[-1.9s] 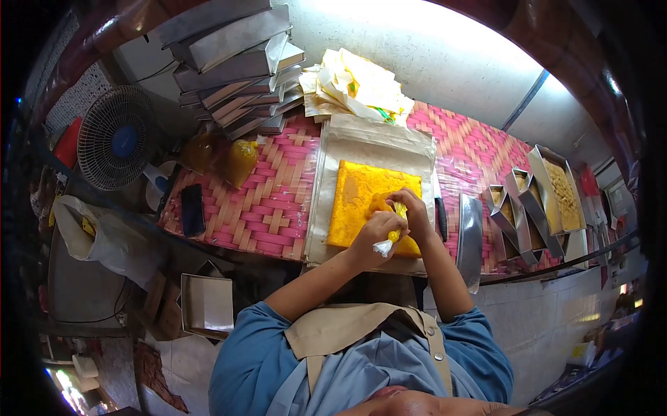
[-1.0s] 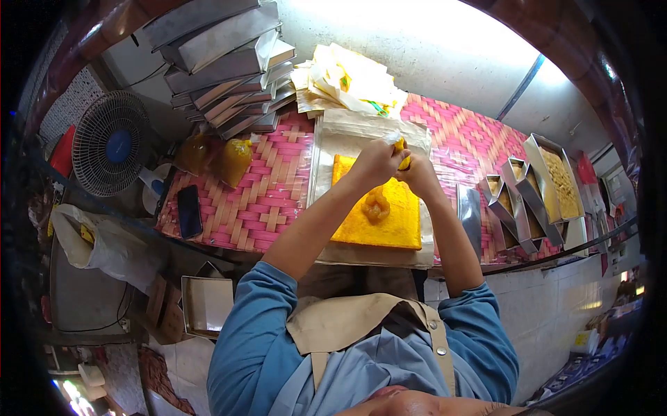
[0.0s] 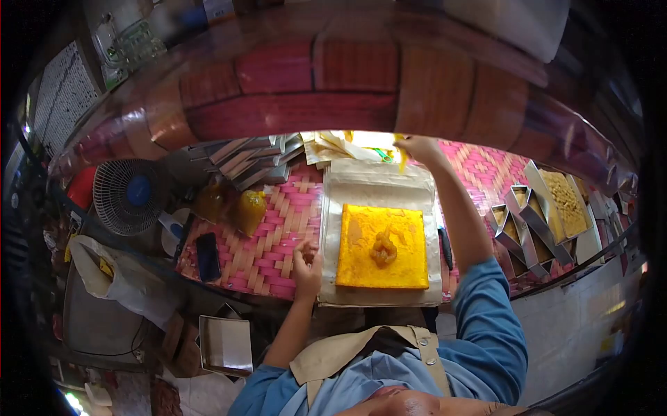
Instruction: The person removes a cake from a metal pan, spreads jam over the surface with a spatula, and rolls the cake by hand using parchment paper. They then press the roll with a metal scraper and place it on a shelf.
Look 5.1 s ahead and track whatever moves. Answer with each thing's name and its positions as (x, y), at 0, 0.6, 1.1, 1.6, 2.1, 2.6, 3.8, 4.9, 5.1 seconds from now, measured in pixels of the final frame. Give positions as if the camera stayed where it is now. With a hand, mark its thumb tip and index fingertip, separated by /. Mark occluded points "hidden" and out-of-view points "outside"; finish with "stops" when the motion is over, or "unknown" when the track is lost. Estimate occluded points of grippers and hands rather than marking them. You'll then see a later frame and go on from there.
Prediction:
green spatula: (380, 154) (382, 150) (383, 147) (384, 268) (366, 273) (355, 288) (400, 291) (432, 249) (400, 264)
left hand: (318, 253)/(309, 241) (315, 255)/(307, 243) (313, 254)/(309, 244) (350, 300)/(331, 254) (344, 296)/(327, 254) (341, 289)/(324, 252) (345, 289)/(326, 253) (338, 289)/(326, 254) (339, 289)/(327, 254)
right hand: (393, 141)/(396, 135) (373, 142)/(380, 138) (407, 158)/(404, 164) (407, 292)/(404, 281) (394, 290)/(390, 280) (387, 302)/(379, 292) (430, 307)/(424, 297) (449, 270)/(441, 260) (426, 282)/(415, 273)

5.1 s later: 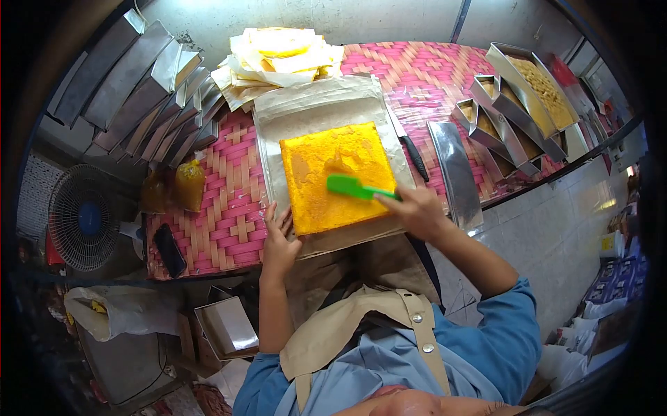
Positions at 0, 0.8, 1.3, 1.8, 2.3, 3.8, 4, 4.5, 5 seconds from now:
green spatula: (362, 190) (369, 148) (312, 185) (305, 150) (323, 203) (384, 122) (366, 169) (354, 188) (354, 188)
full bag of yellow jam: (189, 185) (189, 185) (189, 185) (189, 185) (189, 185) (189, 185) (189, 185) (191, 182) (210, 195)
black-handled knife: (406, 144) (406, 144) (406, 144) (406, 144) (406, 144) (406, 144) (406, 144) (404, 135) (330, 143)
left hand: (302, 237)/(276, 202) (302, 239)/(275, 203) (307, 235)/(271, 203) (307, 235)/(271, 203) (306, 236)/(274, 204) (206, 217)/(198, 211) (166, 209)/(169, 207) (162, 180)/(169, 178) (172, 185)/(177, 184)
right hand: (399, 204)/(382, 196) (398, 162)/(393, 153) (352, 190)/(342, 183) (345, 157)/(336, 151) (368, 194)/(345, 199) (418, 146)/(409, 135) (406, 178)/(404, 177) (408, 148)/(416, 142) (353, 174)/(353, 152)

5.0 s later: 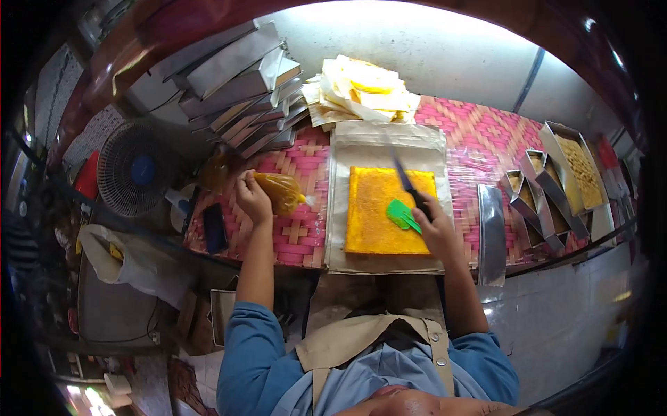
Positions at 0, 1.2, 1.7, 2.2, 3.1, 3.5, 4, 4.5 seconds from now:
full bag of yellow jam: (278, 192) (291, 201) (291, 200) (292, 199) (310, 185) (431, 196) (422, 171) (426, 161)
black-handled knife: (404, 180) (300, 213) (294, 211) (270, 194) (456, 180) stops
left hand: (249, 171)/(252, 172) (263, 197)/(264, 192) (264, 196)/(263, 193) (269, 202)/(268, 199) (285, 184)/(288, 184) (376, 232)/(373, 222) (345, 309)/(349, 301) (312, 289)/(310, 284)
right hand: (413, 211)/(416, 193) (333, 239)/(319, 217) (330, 238)/(315, 218) (301, 217)/(286, 195) (394, 217)/(375, 209) (469, 194)/(424, 180) (428, 163)/(428, 154) (422, 160)/(431, 149)

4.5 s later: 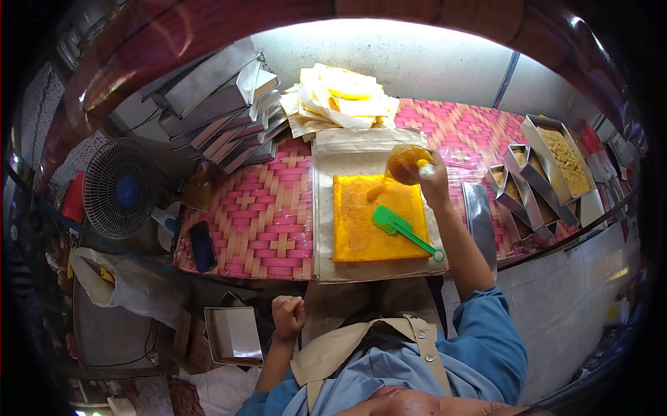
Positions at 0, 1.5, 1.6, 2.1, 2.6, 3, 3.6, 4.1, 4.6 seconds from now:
green spatula: (404, 230) (367, 206) (358, 217) (366, 196) (370, 202) (378, 219) (432, 186) (433, 169) (383, 118)
full bag of yellow jam: (409, 164) (273, 219) stops
left hand: (304, 300)/(301, 296) (342, 269)/(310, 232) (343, 269)/(312, 231) (337, 268)/(317, 233) (335, 269)/(319, 235) (340, 269)/(320, 236) (341, 273)/(323, 240) (339, 285)/(330, 262) (331, 278)/(330, 273)
right hand: (404, 165)/(413, 153) (389, 227)/(388, 220) (382, 234)/(378, 227) (377, 225)/(377, 215) (392, 220)/(389, 214) (412, 241)/(401, 232) (455, 209)/(446, 197) (457, 185)/(454, 175) (398, 180)/(385, 183)

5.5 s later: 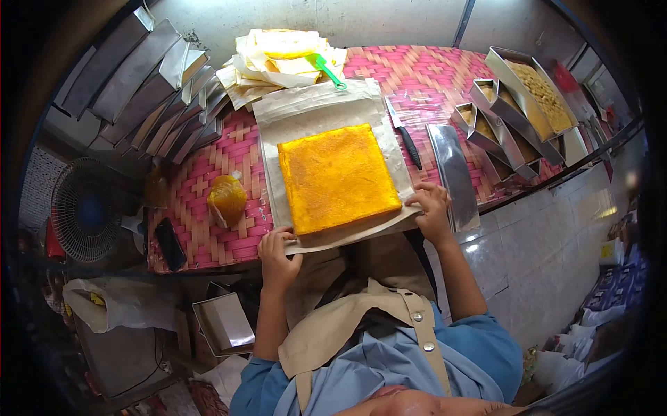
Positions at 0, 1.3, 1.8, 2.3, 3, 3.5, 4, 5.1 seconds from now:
brown parchment sheet: (333, 165) (342, 188) (331, 160) (329, 152) (363, 194) (363, 208) (350, 215) (338, 160)
flat metal scraper: (454, 177) (454, 177) (454, 177) (454, 177) (453, 163) (453, 158) (491, 154) (356, 218)
left hand: (289, 245)/(289, 239) (288, 190)/(282, 192) (280, 145)/(275, 146) (345, 227)/(342, 191) (353, 196)/(359, 141) (330, 216)/(333, 170) (285, 232)/(267, 217) (364, 258)/(374, 238)
right hand: (418, 213)/(411, 201) (400, 164)/(404, 167) (365, 136)/(374, 115) (312, 142)/(321, 133) (444, 205)/(459, 177) (468, 192)/(470, 176) (498, 176)/(494, 173) (373, 220)/(374, 215)

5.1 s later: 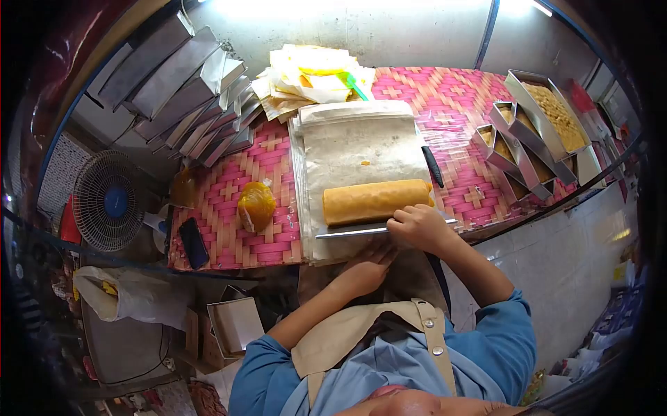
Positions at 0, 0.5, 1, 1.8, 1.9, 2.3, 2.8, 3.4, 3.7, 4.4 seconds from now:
brown parchment sheet: (365, 175) (367, 163) (372, 164) (380, 161) (382, 163) (376, 182) (373, 194) (371, 194) (372, 194) (375, 182)
flat metal scraper: (381, 229) (377, 216) (421, 239) (494, 159) (504, 142) (389, 146) (372, 179) (373, 213) (376, 225) (377, 212)
left hand: (385, 269)/(396, 250) (387, 275)/(399, 247) (355, 120)/(345, 100) (351, 123)/(354, 118) (351, 134)/(354, 129) (378, 256)/(383, 246) (370, 255)/(375, 244) (369, 232)/(366, 226) (386, 253)/(389, 236) (385, 267)/(386, 249)
right hand: (397, 232)/(398, 228) (392, 217)/(392, 215) (457, 258)/(460, 251) (507, 192)/(512, 185) (514, 180)/(521, 173) (442, 167)/(442, 162) (410, 169)/(408, 168) (385, 214)/(380, 210) (382, 227)/(377, 221) (376, 217)/(374, 210)

